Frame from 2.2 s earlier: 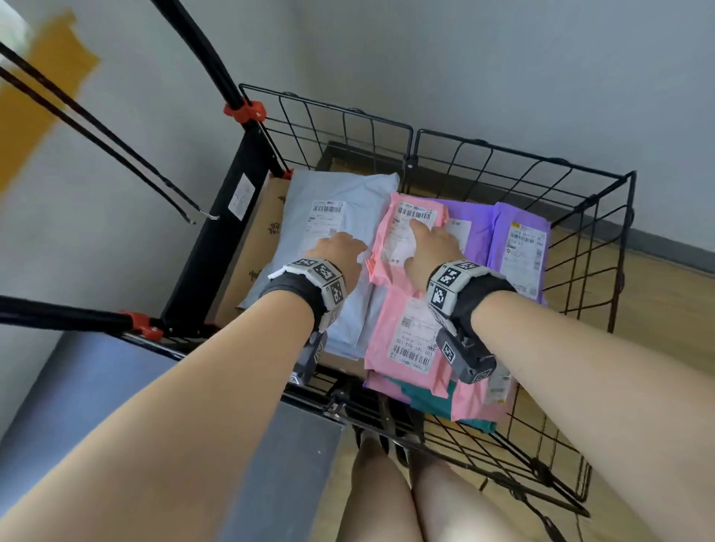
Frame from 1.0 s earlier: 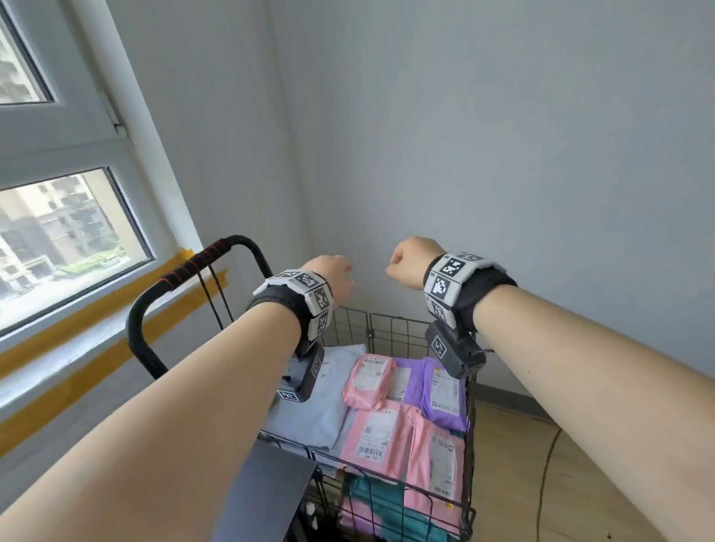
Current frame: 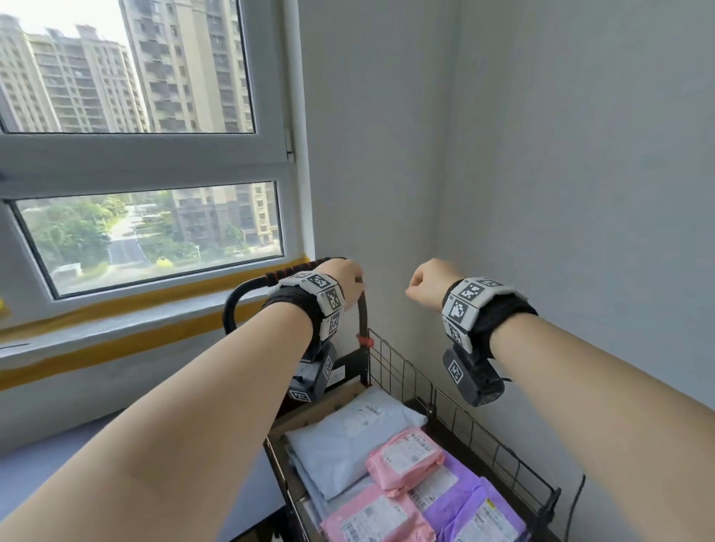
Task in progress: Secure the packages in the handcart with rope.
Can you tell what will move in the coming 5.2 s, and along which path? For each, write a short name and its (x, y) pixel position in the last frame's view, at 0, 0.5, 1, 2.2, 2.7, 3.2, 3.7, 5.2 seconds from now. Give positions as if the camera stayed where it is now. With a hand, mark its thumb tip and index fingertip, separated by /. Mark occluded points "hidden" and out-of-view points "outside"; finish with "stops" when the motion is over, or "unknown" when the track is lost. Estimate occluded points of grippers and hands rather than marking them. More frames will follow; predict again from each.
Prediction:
dark braided elastic rope with hooks: (308, 308) (308, 308) (308, 308) (308, 308) (309, 305) (311, 291) (326, 308) (384, 340)
left hand: (360, 277)/(357, 270) (318, 264)/(316, 261) (342, 264)/(329, 257) (300, 265)/(292, 261) (293, 279)/(284, 265) (305, 273)/(300, 270) (337, 286)/(334, 285) (312, 349)/(333, 342)
right hand: (414, 287)/(416, 291) (358, 277)/(362, 278) (368, 275)/(363, 282) (332, 264)/(325, 267) (312, 281)/(299, 275) (320, 288)/(316, 287) (345, 300)/(338, 293) (366, 330)/(364, 336)

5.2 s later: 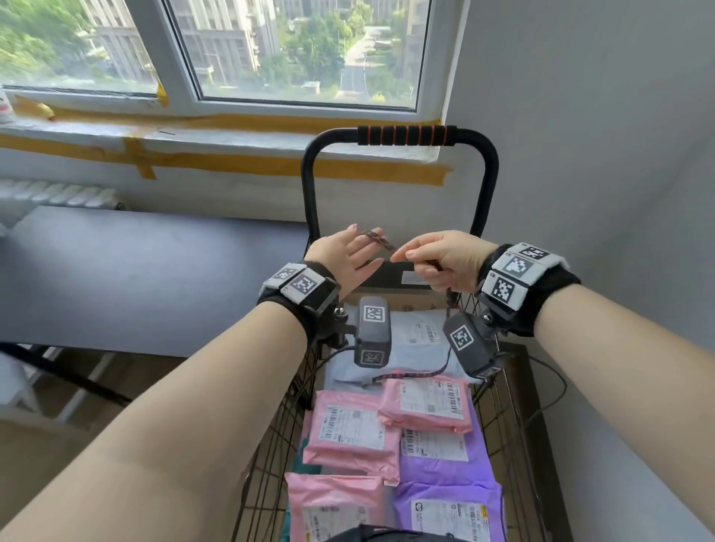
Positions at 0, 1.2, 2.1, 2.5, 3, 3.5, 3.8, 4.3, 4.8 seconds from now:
dark braided elastic rope with hooks: (445, 279) (368, 373) (363, 399) (414, 343) (413, 341) (404, 349) (414, 355) (419, 342) (415, 344)
left hand: (323, 247)/(366, 249) (342, 343)/(348, 323) (322, 367)/(314, 360) (320, 385)/(311, 377) (339, 375)/(328, 369) (403, 360)/(404, 353) (419, 359)/(422, 356) (433, 353)/(435, 350) (459, 347)/(463, 342)
right hand: (407, 256)/(394, 263) (362, 355)/(353, 339) (340, 343)/(337, 348) (311, 350)/(313, 354) (357, 356)/(354, 356) (428, 346)/(422, 348) (443, 346)/(435, 347) (478, 339)/(464, 340) (520, 357)/(516, 357)

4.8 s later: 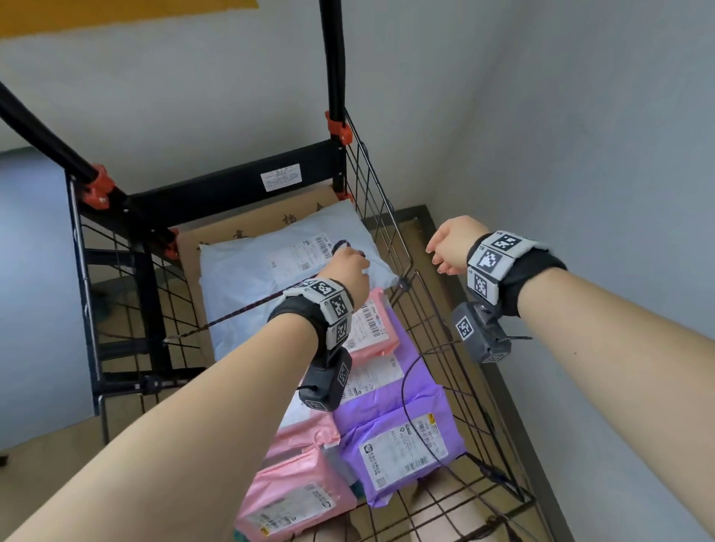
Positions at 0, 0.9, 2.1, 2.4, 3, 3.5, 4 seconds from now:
dark braided elastic rope with hooks: (307, 279) (326, 265) (351, 266) (352, 269) (359, 267) (365, 264) (359, 274)
left hand: (362, 267)/(365, 255) (369, 260)/(385, 261) (369, 282)/(370, 272) (387, 287)/(385, 285) (412, 312)/(406, 319) (388, 315)/(392, 327) (357, 349)/(360, 368)
right hand: (435, 250)/(430, 250) (372, 246)/(372, 252) (432, 270)/(437, 277) (434, 293)/(433, 301) (416, 323)/(410, 327) (421, 318)/(417, 318) (411, 259)/(417, 257)

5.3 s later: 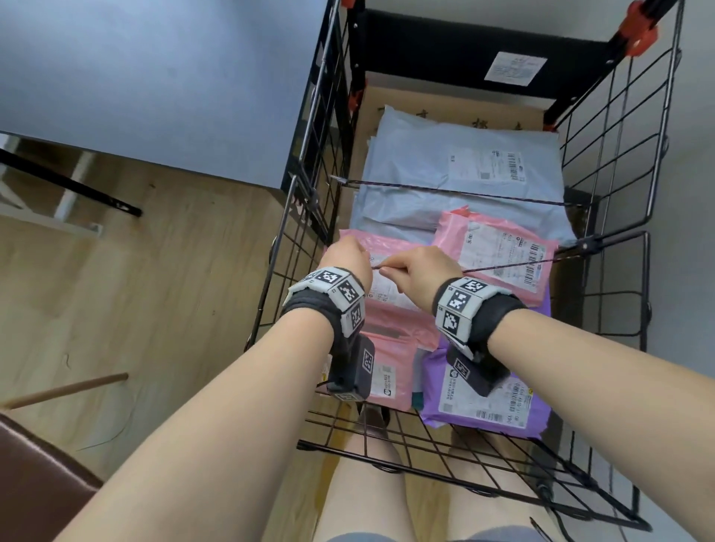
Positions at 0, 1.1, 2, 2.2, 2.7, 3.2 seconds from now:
dark braided elastic rope with hooks: (525, 200) (504, 194) (494, 197) stops
left hand: (362, 250)/(358, 253) (333, 267)/(326, 260) (449, 249)/(437, 182) (443, 257)/(422, 188) (441, 261)/(420, 193) (442, 250)/(412, 192)
right hand: (378, 266)/(375, 270) (353, 228)/(347, 225) (481, 230)/(517, 201) (474, 234)/(509, 207) (467, 239)/(505, 210) (478, 239)/(509, 217)

